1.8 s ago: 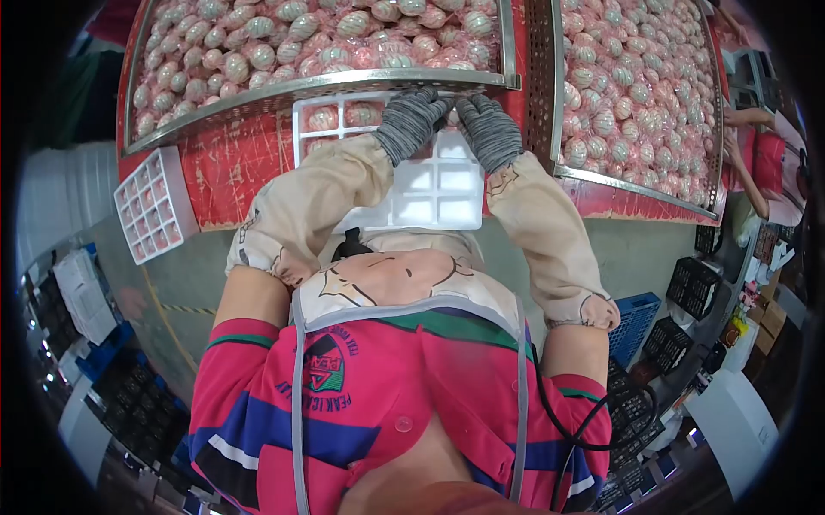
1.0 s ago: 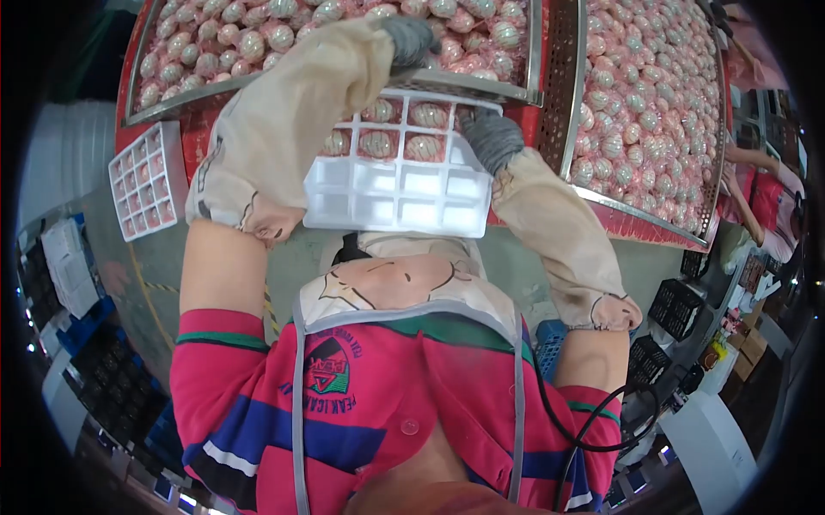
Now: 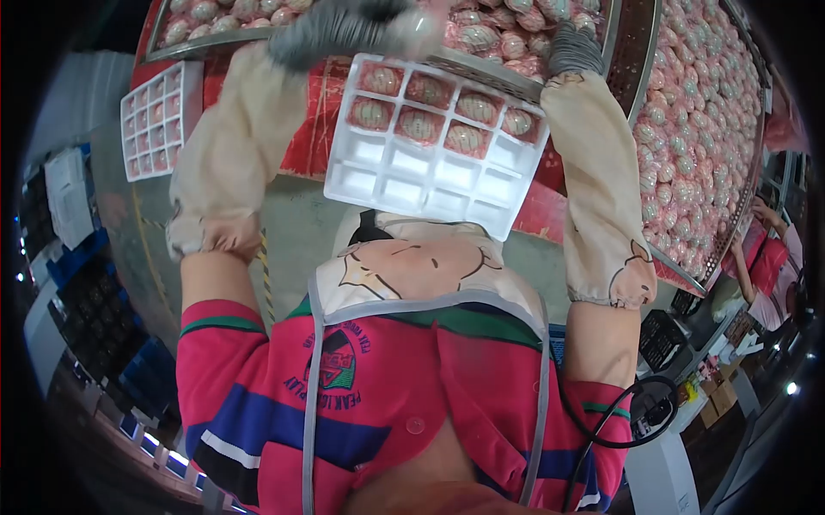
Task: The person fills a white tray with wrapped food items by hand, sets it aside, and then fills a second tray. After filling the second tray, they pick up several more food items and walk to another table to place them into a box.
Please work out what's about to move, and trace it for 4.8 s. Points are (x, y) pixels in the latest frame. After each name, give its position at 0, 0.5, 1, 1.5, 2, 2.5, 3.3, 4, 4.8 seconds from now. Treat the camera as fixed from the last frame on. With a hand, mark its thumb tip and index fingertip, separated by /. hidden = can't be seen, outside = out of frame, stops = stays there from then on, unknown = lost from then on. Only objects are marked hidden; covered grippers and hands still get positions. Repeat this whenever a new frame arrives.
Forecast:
egg in pink wrapper: (415, 31) (365, 150) (365, 151) (372, 149) (368, 150) stops
egg in pink wrapper: hidden (565, 74) (505, 154) (504, 151) (503, 150) (510, 153) stops
egg in pink wrapper: hidden hidden hidden hidden hidden (555, 10) (452, 173) stops
egg in pink wrapper: hidden hidden hidden hidden hidden hidden (411, 11) (413, 175) (414, 171)
left hand: (417, 49)/(426, 28) (347, 162)/(361, 130) (351, 166)/(365, 138) (361, 155)/(362, 147) (358, 155)/(358, 152) (376, 72)/(385, 57) (418, 28)/outside (402, 181)/(420, 162) (403, 175)/(425, 170)
right hand: (551, 92)/(552, 82) (553, 84)/(574, 66) (511, 165)/(511, 146) (505, 166)/(501, 150) (502, 161)/(502, 152) outside (454, 204)/(455, 169) (467, 193)/(452, 171) (467, 189)/(452, 169)

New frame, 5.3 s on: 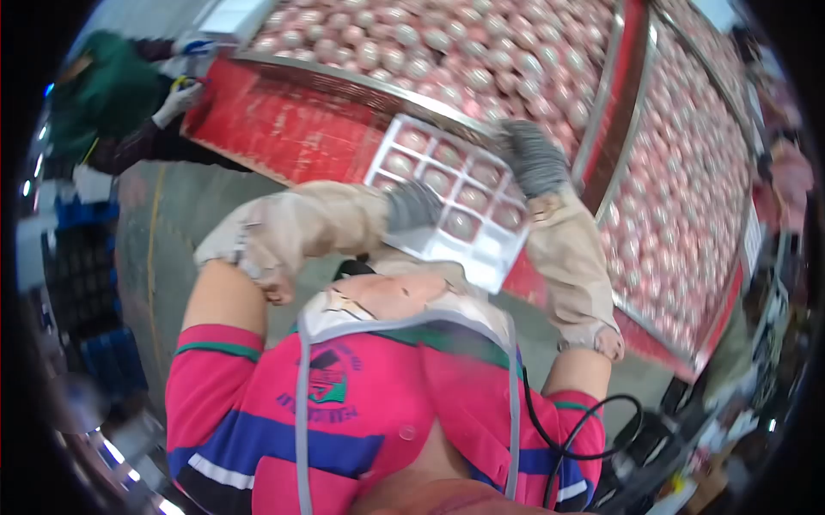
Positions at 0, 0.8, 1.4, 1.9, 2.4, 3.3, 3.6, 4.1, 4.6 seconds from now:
egg in pink wrapper: hidden (505, 162) (492, 240) (494, 237) (491, 238) hidden hidden (492, 241) (492, 241)
left hand: (427, 216)/(426, 212) (426, 213)/(435, 209) (450, 130)/(457, 118) (501, 88)/(505, 67) (497, 66)/(488, 50) (373, 235)/(392, 215) (373, 236)/(387, 213) (369, 221)/(379, 206) (368, 222)/(388, 219)
right hand: (504, 146)/(505, 129) (518, 169)/(515, 155) (499, 256)/(501, 235) (507, 251)/(497, 232) (500, 251)/(495, 232) (490, 247)/(484, 230) (488, 247)/(485, 238) (532, 147)/(536, 138) (528, 104)/(541, 91)

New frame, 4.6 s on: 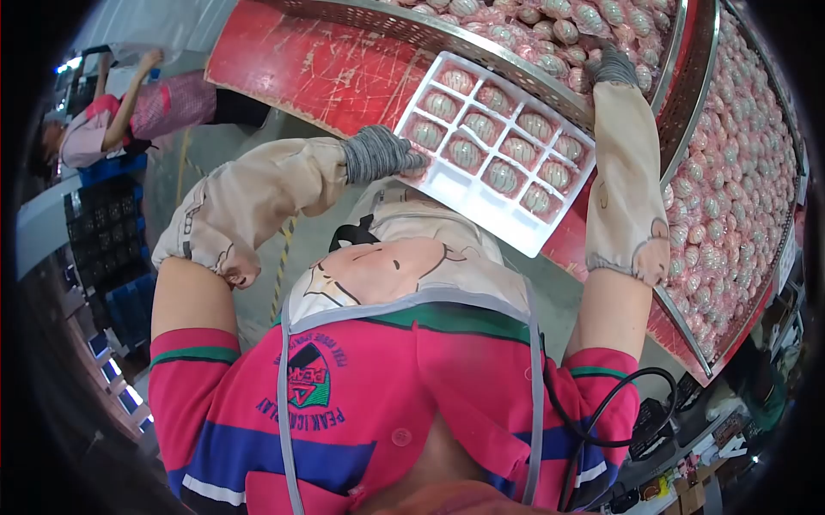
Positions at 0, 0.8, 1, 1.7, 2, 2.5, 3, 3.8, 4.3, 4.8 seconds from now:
egg in pink wrapper: (592, 55) (447, 181) stops
right hand: (589, 57)/(603, 45) (450, 215)/(445, 180) (449, 198)/(443, 178) unknown

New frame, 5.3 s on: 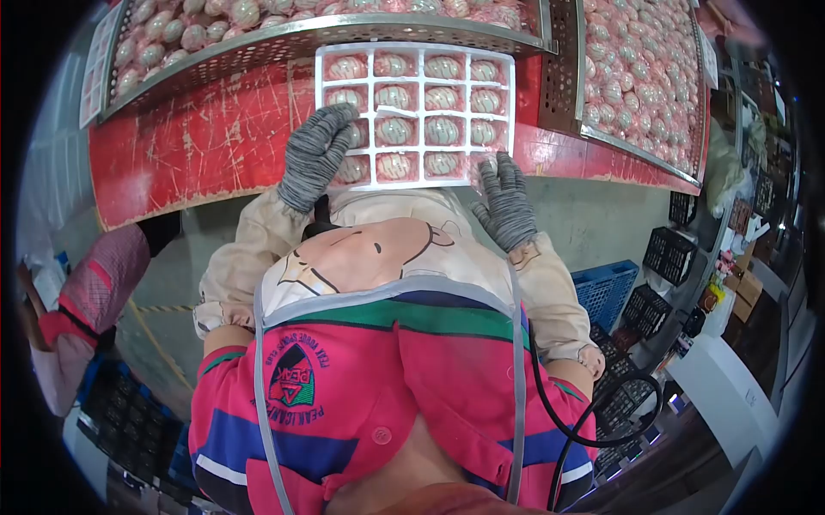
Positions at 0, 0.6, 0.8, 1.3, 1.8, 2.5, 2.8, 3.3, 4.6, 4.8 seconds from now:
white foam compartment tray: (419, 115) (419, 114) (419, 113) (410, 118) (384, 118) (206, 185) (123, 248) (43, 180) (92, 58) (92, 58)
egg in pink wrapper: (442, 67) (442, 67) (442, 67) (443, 67) (408, 65) (202, 130) (108, 215) hidden hidden hidden
egg in pink wrapper: (485, 71) (485, 71) (485, 71) (486, 73) (454, 67) (228, 100) (112, 182) hidden hidden hidden
egg in pink wrapper: (351, 134) (351, 134) (351, 134) (341, 137) (311, 143) (188, 233) (129, 299) (66, 225) hidden hidden
egg in pink wrapper: (485, 100) (485, 100) (485, 100) (488, 105) (458, 100) (244, 124) (127, 193) hidden hidden hidden
egg in pink wrapper: (442, 130) (442, 130) (442, 130) (440, 134) (409, 134) (228, 183) (132, 242) (44, 163) hidden hidden
egg in pink wrapper: (393, 130) (393, 130) (393, 130) (391, 133) (360, 135) (208, 208) (133, 271) (56, 191) hidden hidden
egg in pink wrapper: (483, 133) (483, 133) (483, 133) (486, 138) (457, 134) (260, 151) (142, 208) hidden hidden hidden
egg in pink wrapper: (349, 169) (349, 169) (349, 169) (342, 173) (315, 178) (204, 256) (147, 313) (75, 223) hidden hidden
egg in pink wrapper: (393, 166) (393, 166) (393, 166) (387, 172) (357, 176) (218, 237) (142, 288) (58, 194) hidden hidden
egg in pink wrapper: (442, 164) (442, 164) (442, 164) (440, 168) (412, 167) (251, 206) (155, 254) (52, 160) hidden hidden
egg in pink wrapper: (485, 166) (479, 165) (478, 164) (478, 175) (450, 174) (267, 185) (148, 228) hidden hidden hidden
left hand: (347, 133)/(354, 117) (317, 130)/(316, 114) (317, 127)/(316, 111) (328, 132)/(320, 108) (298, 191)/(288, 174) (153, 230)/(160, 214) (113, 297)/(118, 283) (41, 247)/(45, 233) (101, 144)/(103, 140) (116, 199)/(117, 193)
right hand: (485, 194)/(490, 163) (483, 173)/(486, 157) (478, 172)/(482, 158) (495, 161)/(501, 144) (469, 134)/(467, 118) (266, 143)/(263, 121) (133, 208)/(134, 186) unknown

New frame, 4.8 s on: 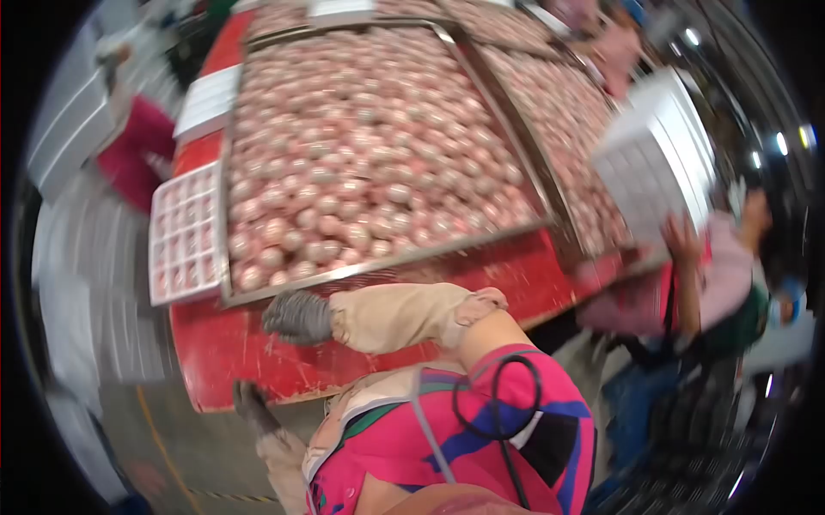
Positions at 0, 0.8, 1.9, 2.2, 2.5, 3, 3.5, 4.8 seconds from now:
white foam compartment tray: hidden (347, 48) (343, 39) (346, 50) (368, 44) (465, 111) (555, 274) (502, 296)
left hand: (244, 381)/(238, 376) (331, 367)/(329, 359) (344, 53)/(325, 62) (342, 48)/(332, 55) (363, 51)/(348, 53) (484, 92)/(468, 69) (545, 348)/(561, 331) (426, 208)/(423, 200)
right hand: (282, 335)/(270, 327) (376, 366)/(367, 356) (517, 219)/(519, 214) (512, 217)/(516, 213) (516, 214)/(518, 210) (523, 214)/(524, 207) (609, 236)/(592, 219) (492, 197)/(488, 192)

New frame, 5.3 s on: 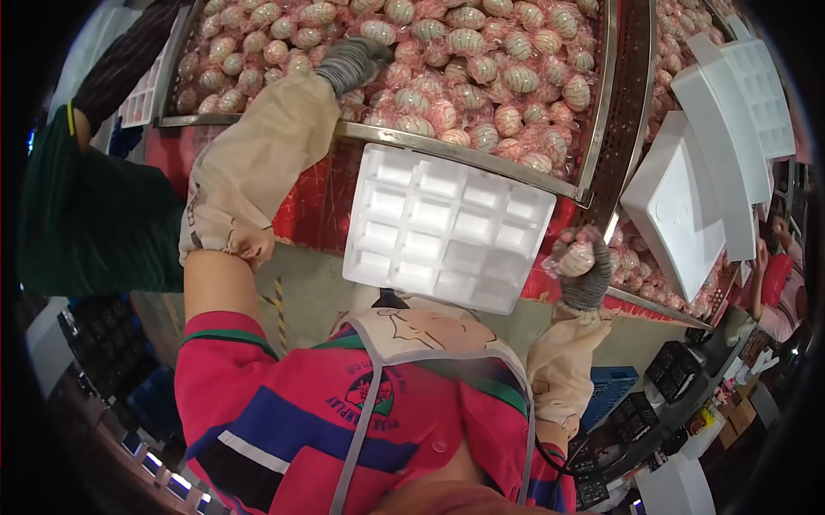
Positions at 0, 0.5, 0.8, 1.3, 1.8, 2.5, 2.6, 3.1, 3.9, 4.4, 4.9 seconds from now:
white foam compartment tray: (447, 229) (447, 229) (447, 229) (447, 229) (447, 229) (447, 229) (447, 229) (447, 229) (447, 229) (458, 235) (491, 275)
egg in pink wrapper: (575, 256) (502, 246) (524, 257) (507, 267) (502, 283) (507, 282) (508, 289) (522, 368) hidden hidden hidden
left hand: (378, 61)/(385, 55) (385, 73)/(391, 61) (368, 75)/(369, 73) (439, 65)/(468, 51) (496, 2)/outside (509, 98)/(511, 91) (510, 96)/(513, 91) (439, 293)/(444, 282) (495, 392)/(508, 386) (387, 237)/(352, 209) (494, 135)/(510, 102)
right hand: (608, 237)/(587, 233) (526, 228)/(504, 221) (543, 238)/(525, 232) (527, 250)/(508, 243) (518, 266)/(503, 261) (547, 273)/(512, 254) (541, 288)/(512, 262) (517, 382)/(521, 352) (585, 322)/(579, 316) (552, 335)/(548, 329) (546, 143)/(561, 112)

